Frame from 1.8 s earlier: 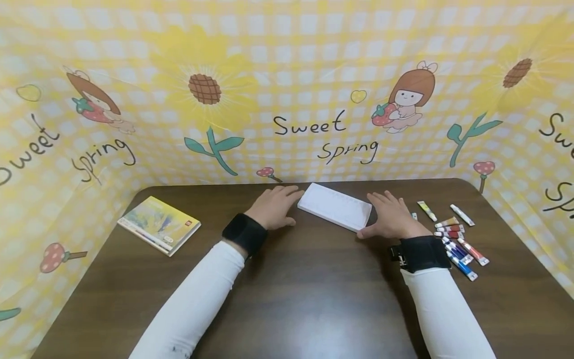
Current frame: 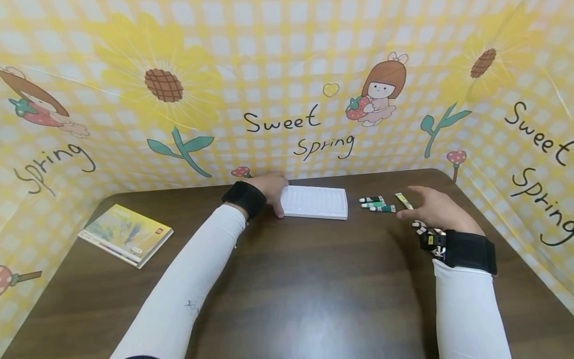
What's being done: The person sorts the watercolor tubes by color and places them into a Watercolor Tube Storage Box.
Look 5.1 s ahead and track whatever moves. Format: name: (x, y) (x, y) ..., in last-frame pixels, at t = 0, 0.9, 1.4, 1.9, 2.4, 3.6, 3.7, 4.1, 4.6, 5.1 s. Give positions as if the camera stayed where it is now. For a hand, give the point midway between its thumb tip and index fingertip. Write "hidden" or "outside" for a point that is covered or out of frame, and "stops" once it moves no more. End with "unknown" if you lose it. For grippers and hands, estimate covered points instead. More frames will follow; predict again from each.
white plastic tube storage tray: (313, 202) (297, 217) (287, 232) (275, 252) (268, 275) (266, 275) stops
dark green paint tube: (383, 208) (383, 208) (380, 210) (378, 210) (376, 214) (369, 217) (369, 217) (365, 215) stops
left hand: (275, 202) (257, 219) (248, 234) (237, 254) (229, 279) (228, 282) (228, 281) (228, 280) (228, 277) (230, 274)
right hand: (393, 201) (373, 207) (373, 210) (372, 212) (369, 215) (362, 215) stops

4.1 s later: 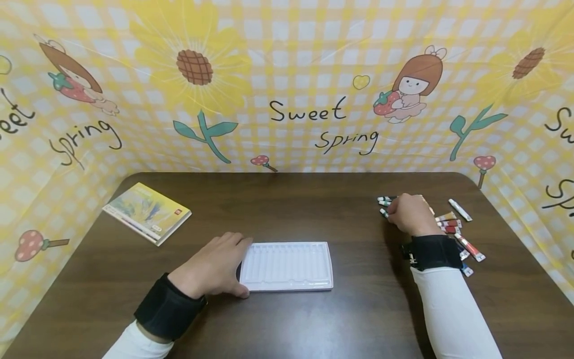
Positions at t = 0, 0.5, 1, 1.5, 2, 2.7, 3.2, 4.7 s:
dark green paint tube: (387, 214) (387, 213) (387, 214) (385, 214) (360, 216) (336, 241) (327, 246) (326, 254)
right hand: (378, 216) (380, 218) (379, 218) (377, 219) (352, 220) (327, 241) (319, 248) (312, 258)

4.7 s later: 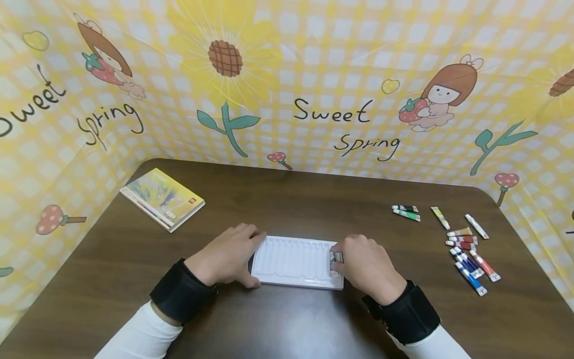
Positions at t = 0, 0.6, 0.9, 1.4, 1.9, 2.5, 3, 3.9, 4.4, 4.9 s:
light green paint tube: (407, 214) (407, 214) (407, 214) (407, 214) (407, 214) (401, 212) (399, 225) (401, 225) (403, 227) (402, 230)
right hand: (323, 260) (323, 262) (323, 260) (324, 261) (358, 228) (388, 220) (391, 227) (393, 228) stops

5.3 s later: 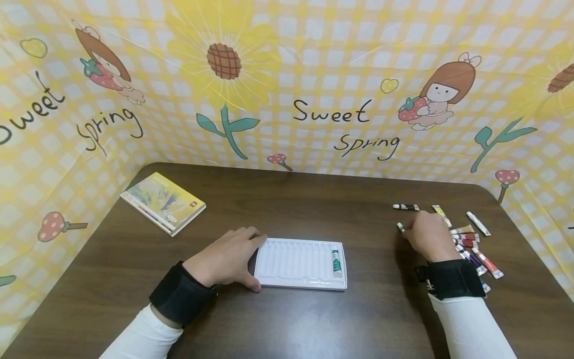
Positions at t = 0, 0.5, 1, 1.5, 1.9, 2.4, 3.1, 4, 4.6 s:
light green paint tube: (403, 229) (404, 229) (397, 229) (378, 230) (357, 235) (336, 248) (330, 258) stops
right hand: (395, 232) (395, 233) (392, 236) (375, 237) (348, 239) (329, 251) (321, 256) (317, 260) (318, 260)

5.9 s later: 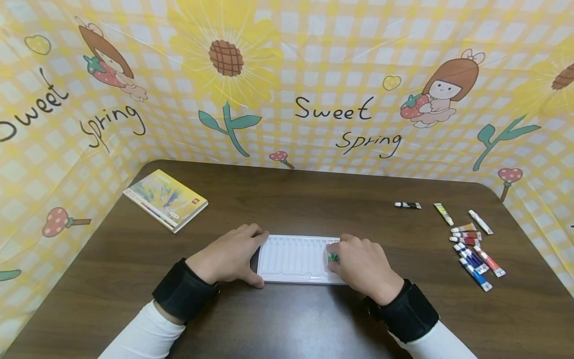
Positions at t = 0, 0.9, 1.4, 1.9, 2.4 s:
right hand: (319, 256) (319, 259) (319, 258) (319, 256) (336, 240)

